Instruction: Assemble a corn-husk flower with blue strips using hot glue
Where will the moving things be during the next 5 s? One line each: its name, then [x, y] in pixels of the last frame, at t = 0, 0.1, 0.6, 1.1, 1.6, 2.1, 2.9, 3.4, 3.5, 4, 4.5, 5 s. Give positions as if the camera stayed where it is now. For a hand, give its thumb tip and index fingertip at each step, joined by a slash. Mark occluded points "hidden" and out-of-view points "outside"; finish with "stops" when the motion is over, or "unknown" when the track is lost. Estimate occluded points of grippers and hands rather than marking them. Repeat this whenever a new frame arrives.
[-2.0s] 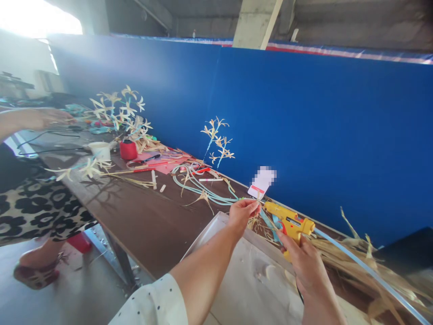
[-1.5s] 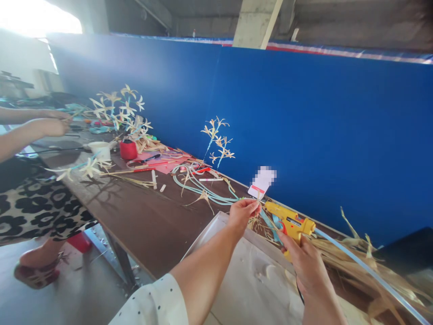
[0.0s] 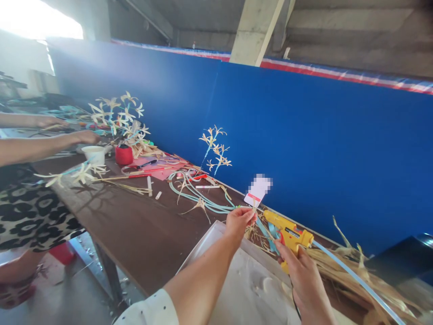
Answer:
yellow hot glue gun: [291, 235] [290, 235] [287, 234] [352, 278] outside outside stops
small corn-husk flower: [256, 210] [255, 210] [255, 210] [256, 212] [255, 215] [257, 212] [261, 214] [261, 214] [261, 213] [262, 214] [265, 216] [266, 218]
left hand: [257, 209]/[257, 212] [257, 209]/[257, 212] [257, 209]/[257, 212] [257, 213]/[256, 215] [257, 214]/[257, 216] [258, 213]/[258, 216] [264, 216]/[261, 219] [262, 217]/[259, 218] [262, 216]/[260, 218] [263, 217]/[261, 218] [268, 220]/[264, 221] [268, 222]/[265, 224]
right hand: [277, 240]/[278, 240] [277, 240]/[277, 240] [276, 240]/[277, 239] [331, 275]/[333, 277] outside [355, 301]/[355, 299] [268, 217]/[276, 207] [268, 221]/[264, 217] [268, 222]/[264, 218] [267, 221]/[264, 219] stops

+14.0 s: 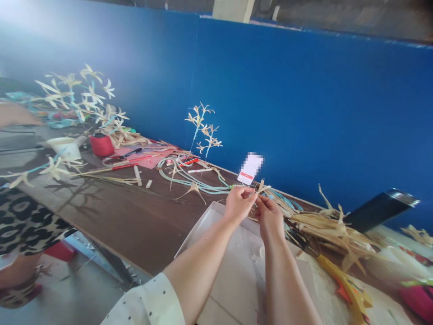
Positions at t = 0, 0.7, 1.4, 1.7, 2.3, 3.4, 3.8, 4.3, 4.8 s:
small corn-husk flower: [260, 189] [258, 188] [257, 189] [257, 189] [256, 188] [259, 187] [255, 186] [250, 190] [251, 192]
right hand: [256, 196]/[256, 196] [255, 198]/[254, 197] [254, 198]/[254, 198] [254, 198]/[254, 198] [255, 197]/[256, 197] [267, 194]/[268, 195] [277, 198]/[287, 200] [269, 202]/[269, 201] [270, 247]/[265, 247]

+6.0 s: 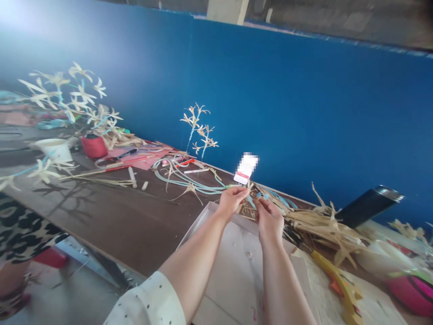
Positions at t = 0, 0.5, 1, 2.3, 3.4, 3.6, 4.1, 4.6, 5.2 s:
small corn-husk flower: [250, 188] [254, 192] [256, 193] [259, 196] [260, 198] [260, 198] [260, 197] [260, 197] [257, 194]
left hand: [251, 190]/[249, 192] [255, 195]/[254, 196] [257, 196]/[256, 198] [260, 198]/[257, 200] [261, 200]/[258, 198] [261, 201]/[258, 198] [261, 201]/[258, 199] [260, 200]/[257, 201] [256, 197]/[254, 197]
right hand: [255, 199]/[257, 199] [257, 201]/[258, 201] [256, 201]/[256, 199] [263, 200]/[265, 201] [265, 200]/[267, 201] [265, 201]/[267, 202] stops

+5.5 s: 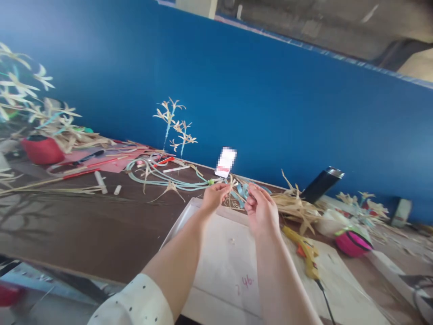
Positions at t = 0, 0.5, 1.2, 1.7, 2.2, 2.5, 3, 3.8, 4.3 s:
yellow hot glue gun: [304, 247] [303, 249] [323, 233] [289, 202] [255, 189] [254, 193] stops
right hand: [250, 188]/[251, 186] [308, 257]/[316, 268] [312, 245]/[318, 241] [281, 212]/[288, 227] [248, 197]/[254, 209] [246, 202]/[247, 204] [245, 205]/[249, 215] stops

